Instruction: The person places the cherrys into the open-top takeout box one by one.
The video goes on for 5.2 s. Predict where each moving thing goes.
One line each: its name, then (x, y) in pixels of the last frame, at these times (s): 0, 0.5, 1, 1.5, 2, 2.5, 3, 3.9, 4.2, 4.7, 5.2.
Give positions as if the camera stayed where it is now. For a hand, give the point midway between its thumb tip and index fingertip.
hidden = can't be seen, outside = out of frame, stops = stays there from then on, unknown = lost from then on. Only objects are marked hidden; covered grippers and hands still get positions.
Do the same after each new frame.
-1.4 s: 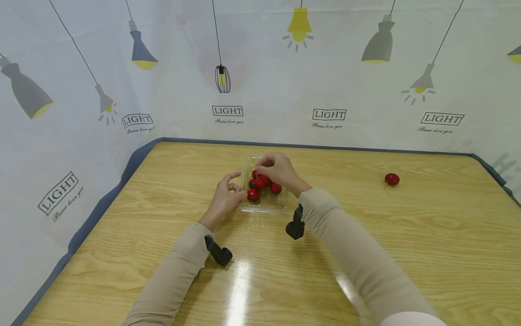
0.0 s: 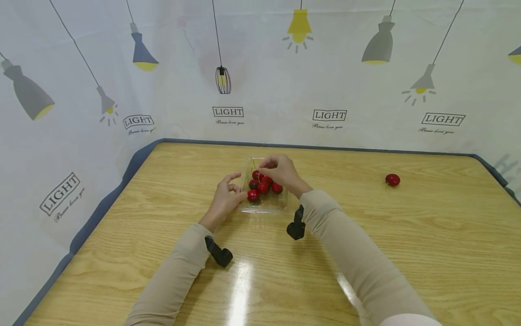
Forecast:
right hand: (261, 169) (263, 168) (266, 167) (277, 164) (295, 165) (312, 169) (328, 171) (362, 168) (375, 168) (384, 176) (384, 184)

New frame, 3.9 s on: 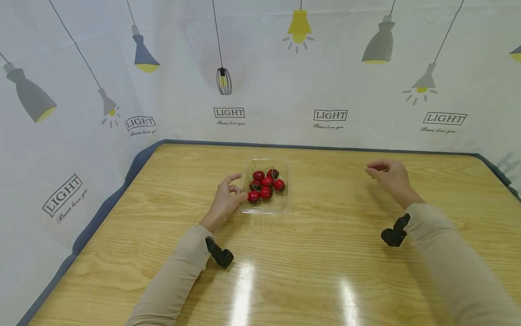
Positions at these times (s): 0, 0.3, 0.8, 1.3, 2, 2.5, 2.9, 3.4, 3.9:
right hand: (363, 168) (377, 168) (385, 176) (386, 184) stops

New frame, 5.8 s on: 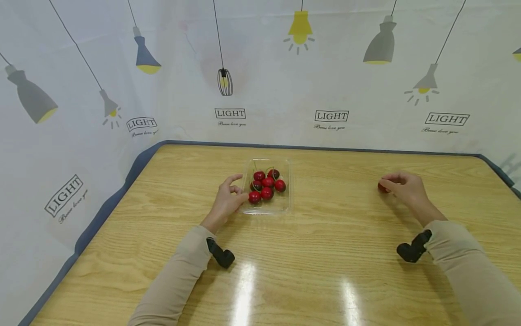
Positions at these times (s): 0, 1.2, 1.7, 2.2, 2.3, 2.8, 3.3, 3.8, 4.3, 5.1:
red cherry with stem: (383, 187) (367, 188) (353, 185) (337, 182) (334, 181) (325, 177) (315, 174) (301, 169) (290, 171) (279, 184)
right hand: (376, 178) (364, 175) (351, 172) (334, 169) (332, 169) (322, 165) (312, 162) (298, 158) (287, 160) (276, 173)

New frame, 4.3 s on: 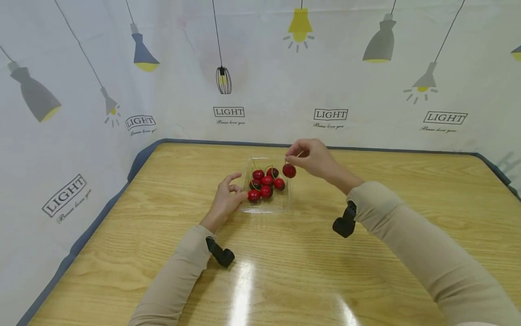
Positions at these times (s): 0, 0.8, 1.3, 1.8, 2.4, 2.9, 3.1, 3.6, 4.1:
red cherry with stem: (289, 170) (278, 184) (273, 190) (267, 195) (264, 194) stops
right hand: (286, 159) (276, 173) (269, 179) (263, 183) (261, 181) stops

